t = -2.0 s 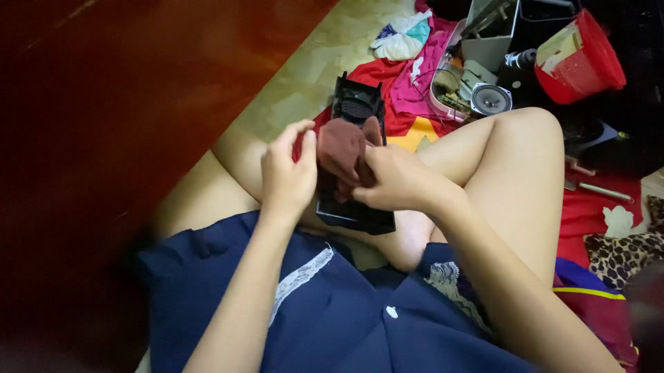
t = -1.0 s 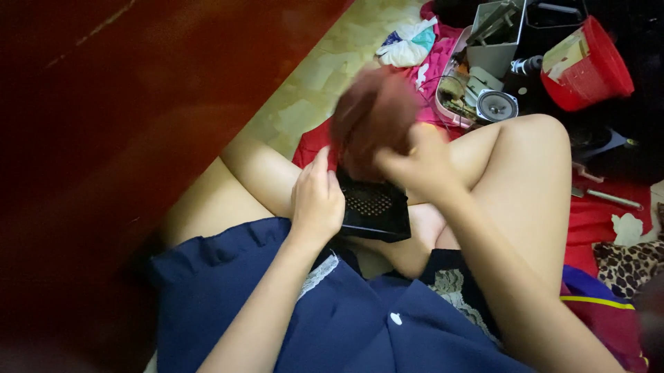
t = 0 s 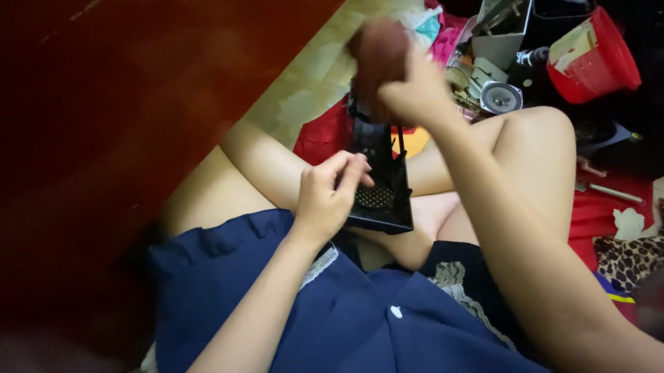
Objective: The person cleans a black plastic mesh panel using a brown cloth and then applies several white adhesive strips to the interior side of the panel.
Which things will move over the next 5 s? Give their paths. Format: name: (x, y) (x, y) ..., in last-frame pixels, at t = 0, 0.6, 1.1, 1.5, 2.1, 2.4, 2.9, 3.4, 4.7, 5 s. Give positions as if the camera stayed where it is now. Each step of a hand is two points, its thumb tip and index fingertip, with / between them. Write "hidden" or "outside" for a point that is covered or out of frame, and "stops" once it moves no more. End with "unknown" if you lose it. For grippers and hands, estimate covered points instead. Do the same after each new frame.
black plastic mesh panel: (376, 155) (384, 189) (390, 193) (390, 198) (387, 166) (380, 157) (370, 158) (371, 164) (384, 190) (388, 182)
brown cloth: (380, 64) (348, 135) (371, 141) (376, 148) (422, 69) (405, 40) (371, 80) (387, 82) (370, 156) (383, 123)
left hand: (359, 161)/(366, 173) (373, 170)/(376, 181) (374, 174)/(377, 185) (376, 176)/(377, 187) (385, 195)/(363, 208) (390, 200)/(363, 213) (385, 194)/(360, 212) (384, 194)/(360, 218) (385, 192)/(362, 214) (378, 189)/(362, 209)
right hand: (393, 91)/(406, 34) (370, 163)/(368, 154) (380, 165)/(390, 144) (399, 180)/(387, 149) (470, 31)/(469, 1) (423, 25)/(439, 6) (391, 93)/(385, 87) (382, 123)/(370, 115) (390, 173)/(376, 175) (410, 117)/(392, 118)

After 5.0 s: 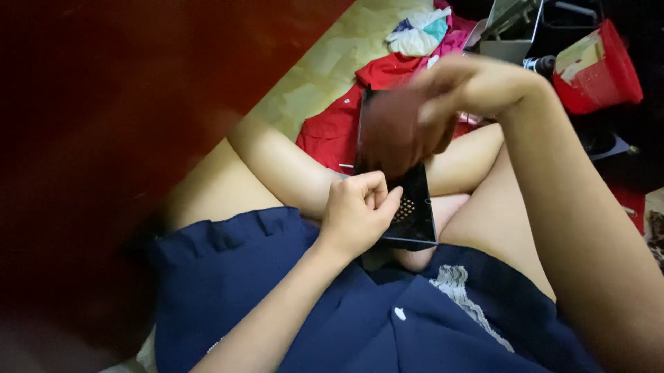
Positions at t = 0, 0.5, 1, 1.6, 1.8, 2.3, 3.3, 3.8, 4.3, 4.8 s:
black plastic mesh panel: (405, 186) (387, 165) (384, 165) (387, 170) (392, 170) (400, 193) (388, 170) (385, 170) (395, 171) (398, 169)
brown cloth: (403, 126) (463, 44) (378, 95) (382, 96) (388, 102) (387, 139) (461, 35) (378, 90) (395, 89) (399, 90)
left hand: (394, 193)/(376, 212) (397, 205)/(377, 219) (404, 219)/(378, 220) (394, 220)/(381, 222) (393, 216)/(378, 220) (395, 215)/(377, 221) (394, 215)/(378, 220) (394, 218)/(379, 222) (395, 224)/(381, 230) (400, 231)/(386, 232)
right hand: (430, 123)/(412, 123) outside (385, 114)/(390, 101) (388, 130)/(386, 125) (383, 142)/(376, 141) (402, 180)/(394, 179) outside (369, 125)/(370, 118) (391, 127)/(400, 117) (408, 98)/(419, 88)

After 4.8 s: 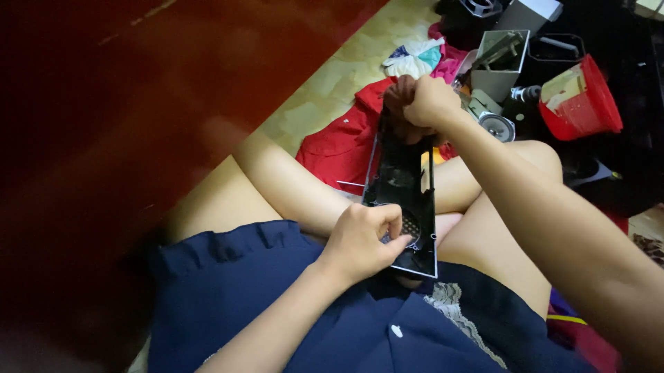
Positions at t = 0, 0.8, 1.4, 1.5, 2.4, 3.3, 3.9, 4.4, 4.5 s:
black plastic mesh panel: (400, 181) (405, 188) (423, 215) (426, 217) (338, 152) (364, 133) (359, 126) stops
brown cloth: (400, 104) (385, 107) (409, 158) (414, 160) (515, 84) (517, 101) (537, 162) (538, 178) (570, 156)
left hand: (402, 242)/(388, 243) (405, 240)/(391, 241) (405, 236)/(389, 240) (404, 237)/(388, 242) (372, 183)/(367, 187) (423, 177)/(417, 154) (472, 127)/(479, 103) (525, 126)/(532, 109) (534, 144)/(516, 126)
right hand: (409, 112)/(420, 102) (386, 136)/(383, 136) (396, 197)/(396, 195) (398, 195)/(403, 193) (555, 62)/(551, 69) (580, 53)/(555, 51) (577, 161)/(598, 167) (527, 153)/(527, 161) (548, 107)/(529, 132)

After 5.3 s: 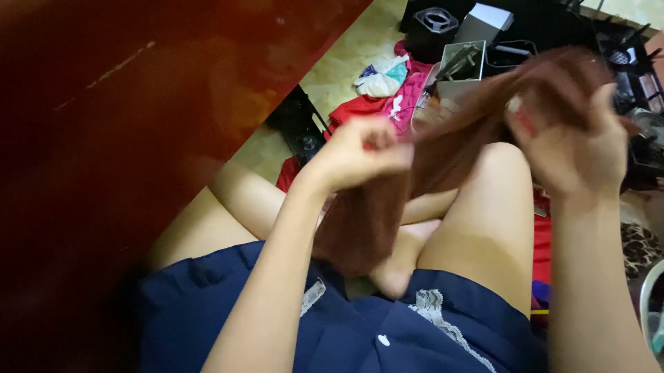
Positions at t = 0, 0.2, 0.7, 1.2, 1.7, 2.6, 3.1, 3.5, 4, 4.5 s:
brown cloth: (446, 150) (488, 139) (481, 180) (465, 254) (465, 256) (516, 295) stops
left hand: (393, 155)/(395, 152) (386, 205)/(389, 191) (437, 196)/(448, 221) (413, 246)/(385, 207) (425, 249)/(405, 257) (363, 192)/(355, 194) (362, 190)/(357, 186) (406, 204)/(379, 206) (398, 216)/(385, 223) (401, 240)/(379, 240)
right hand: (610, 91)/(568, 76) (643, 93)/(605, 67) (582, 107)/(572, 109) (512, 141)/(522, 123) (430, 159)/(438, 149) (388, 169)/(382, 152) (365, 170)/(388, 177) (406, 190)/(430, 209) (412, 209)/(419, 201) (405, 230)/(415, 243)

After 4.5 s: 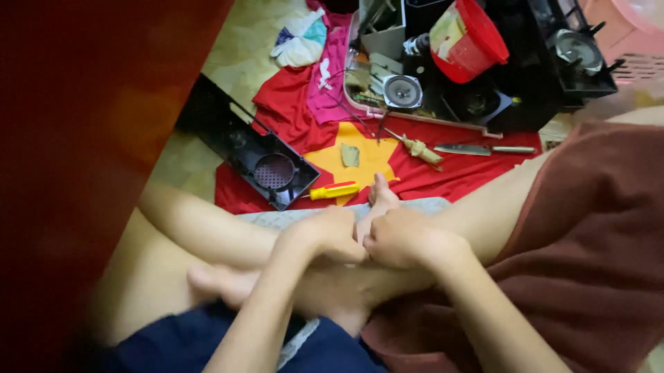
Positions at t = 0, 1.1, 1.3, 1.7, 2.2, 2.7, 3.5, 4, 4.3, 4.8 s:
black plastic mesh panel: (241, 143) (259, 140) (244, 143) (245, 148) (300, 135) (342, 125) (397, 103) stops
yellow-handled screwdriver: (330, 192) (390, 198) (407, 204) (409, 198) stops
small olive-tan flat piece: (351, 155) (351, 155) (351, 155) (359, 162) (452, 125) hidden hidden hidden hidden hidden
small round speaker driver: (402, 91) (402, 91) (402, 91) (402, 91) (402, 91) (480, 63) (474, 72) (472, 71) (464, 84) (461, 82)
left hand: (364, 260)/(344, 253) (303, 183)/(289, 185) (282, 193)/(281, 195) (301, 188)/(299, 197) (384, 142)/(367, 144) (408, 153)/(394, 154) (392, 115)/(409, 92) (402, 100)/(408, 101) (410, 97)/(407, 103) (397, 103)/(403, 102)
right hand: (369, 242)/(384, 248) (402, 193)/(416, 178) (409, 188)/(413, 179) (367, 161)/(374, 158) (448, 145)/(448, 137) (446, 138)/(446, 136) (433, 146)/(429, 134) (432, 140)/(429, 133) (428, 157)/(424, 151) (424, 141)/(425, 138)

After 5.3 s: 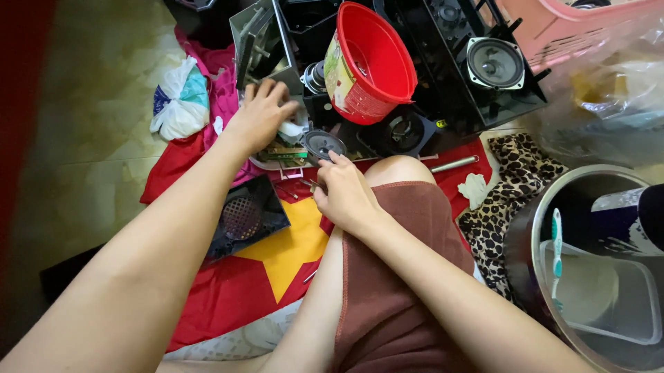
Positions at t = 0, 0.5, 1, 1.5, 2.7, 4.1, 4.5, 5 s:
small olive-tan flat piece: hidden hidden hidden hidden (309, 199) (251, 303) (276, 306) (288, 292)
white plastic strip: (292, 128) (291, 135) (293, 137) (269, 99) (298, 270) (260, 289) (259, 272) (273, 282)
small round speaker driver: (323, 145) (323, 148) (323, 148) (322, 148) (311, 168) stops
left hand: (282, 116)/(289, 112) (278, 144)/(282, 135) (287, 148)/(287, 135) (282, 103)/(275, 99) (301, 256)/(298, 239) (259, 327)/(272, 313) (259, 312)/(275, 304) (274, 319)/(285, 316)
right hand: (317, 189)/(320, 186) (317, 191)/(320, 189) (316, 190)/(318, 190) (315, 191)/(316, 190) (311, 194)/(314, 193) (256, 310)/(267, 296) (285, 301)/(282, 287) (294, 289)/(292, 267)

